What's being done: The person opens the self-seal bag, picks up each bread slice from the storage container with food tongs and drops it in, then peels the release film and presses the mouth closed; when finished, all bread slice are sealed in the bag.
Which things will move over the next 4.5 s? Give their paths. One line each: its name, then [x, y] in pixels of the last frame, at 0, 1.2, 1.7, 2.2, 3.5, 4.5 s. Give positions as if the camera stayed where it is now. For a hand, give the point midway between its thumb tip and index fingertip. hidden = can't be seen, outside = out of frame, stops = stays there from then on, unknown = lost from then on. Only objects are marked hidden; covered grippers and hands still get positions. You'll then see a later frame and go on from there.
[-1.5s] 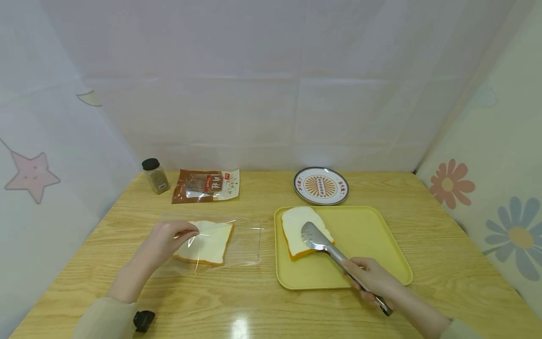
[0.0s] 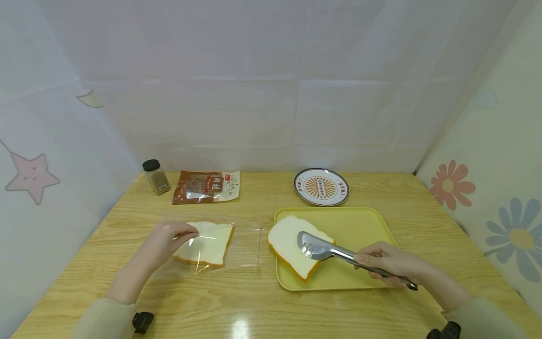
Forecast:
metal food tongs: [349, 256] [327, 256] [317, 251] [304, 246] [285, 242] [268, 241]
white bread slice: [299, 246] [274, 259] [266, 255] [255, 252] [238, 251] [220, 251]
right hand: [351, 265] [329, 262] [319, 257] [305, 250] [288, 244] [271, 242]

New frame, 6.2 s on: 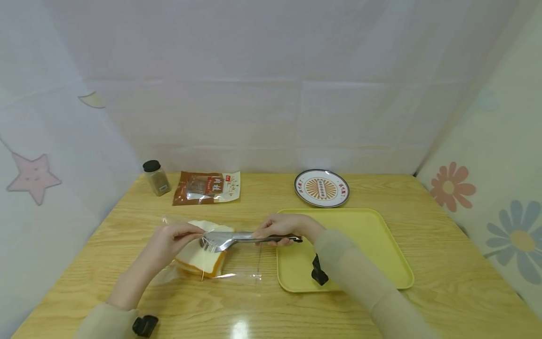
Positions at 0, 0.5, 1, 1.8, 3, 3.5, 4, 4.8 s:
metal food tongs: [251, 238] [247, 235] [252, 234] [269, 234] [316, 244] [343, 245] [364, 253] [401, 246]
left hand: [195, 236] [192, 234] [190, 232] [189, 230] [189, 226] [192, 225] [194, 227] [195, 229]
right hand: [249, 241] [247, 238] [252, 237] [269, 237] [316, 249] [346, 252] [368, 264] [404, 259]

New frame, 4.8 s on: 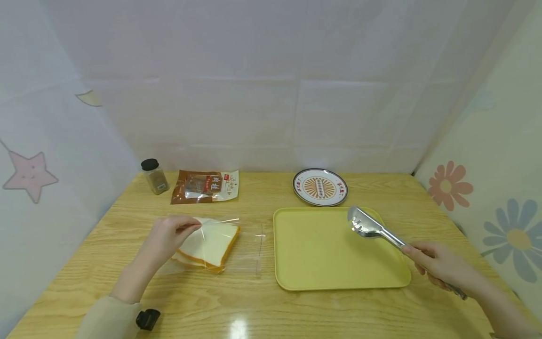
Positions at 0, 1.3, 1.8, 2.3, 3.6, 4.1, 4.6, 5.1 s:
metal food tongs: [398, 245] [437, 240] [429, 236] [426, 240] stops
right hand: [401, 257] [434, 247] [425, 238] [420, 248] [366, 223] [302, 251] [254, 282] [230, 275]

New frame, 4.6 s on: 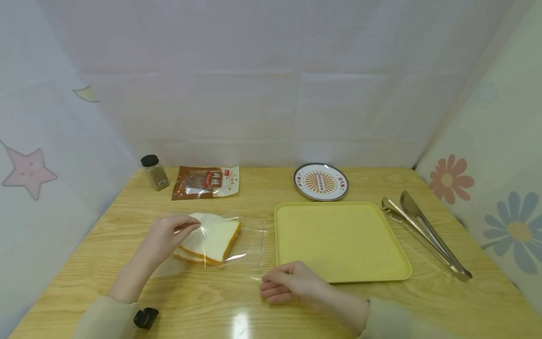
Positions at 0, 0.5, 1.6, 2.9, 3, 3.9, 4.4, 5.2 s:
white bread slice: [210, 238] [210, 238] [210, 238] [210, 238] [210, 238] [200, 237] [206, 234] [215, 205]
white bread slice: [196, 260] [196, 260] [196, 260] [196, 260] [196, 260] [189, 271] hidden hidden
clear self-seal plastic bag: [214, 243] [215, 243] [214, 243] [215, 244] [215, 243] [210, 247] [215, 234] [219, 202]
left hand: [193, 227] [192, 228] [195, 232] [241, 217] [241, 219] [205, 192] [179, 187] [162, 169]
right hand: [256, 277] [232, 271] [226, 266] [228, 263] [229, 263] [248, 239] [259, 203] [260, 157]

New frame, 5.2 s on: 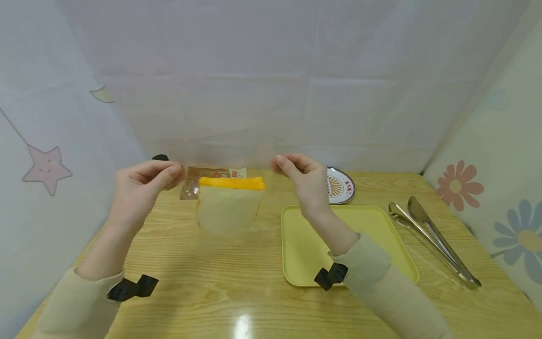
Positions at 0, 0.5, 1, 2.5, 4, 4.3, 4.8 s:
white bread slice: [229, 205] [233, 218] [231, 232] [231, 248] stops
white bread slice: hidden [226, 192] [227, 203] [229, 221] stops
clear self-seal plastic bag: [229, 202] [231, 207] [230, 220] [232, 228] stops
left hand: [174, 168] [166, 173] [166, 188] [175, 206] [178, 194] stops
right hand: [269, 159] [279, 163] [275, 177] [278, 202] [280, 201] [281, 201] [287, 181]

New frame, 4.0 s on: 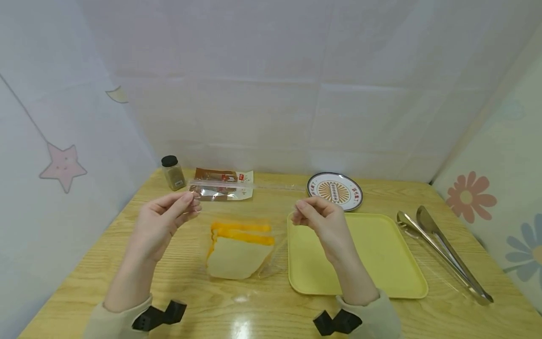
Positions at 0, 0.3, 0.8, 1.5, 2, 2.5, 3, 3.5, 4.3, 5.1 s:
white bread slice: [240, 228] [239, 228] [240, 227] [238, 227] [238, 227] [240, 227] [240, 227] [238, 227] [233, 226] [228, 224]
right hand: [289, 206] [290, 207] [296, 187] [208, 181] [191, 185] stops

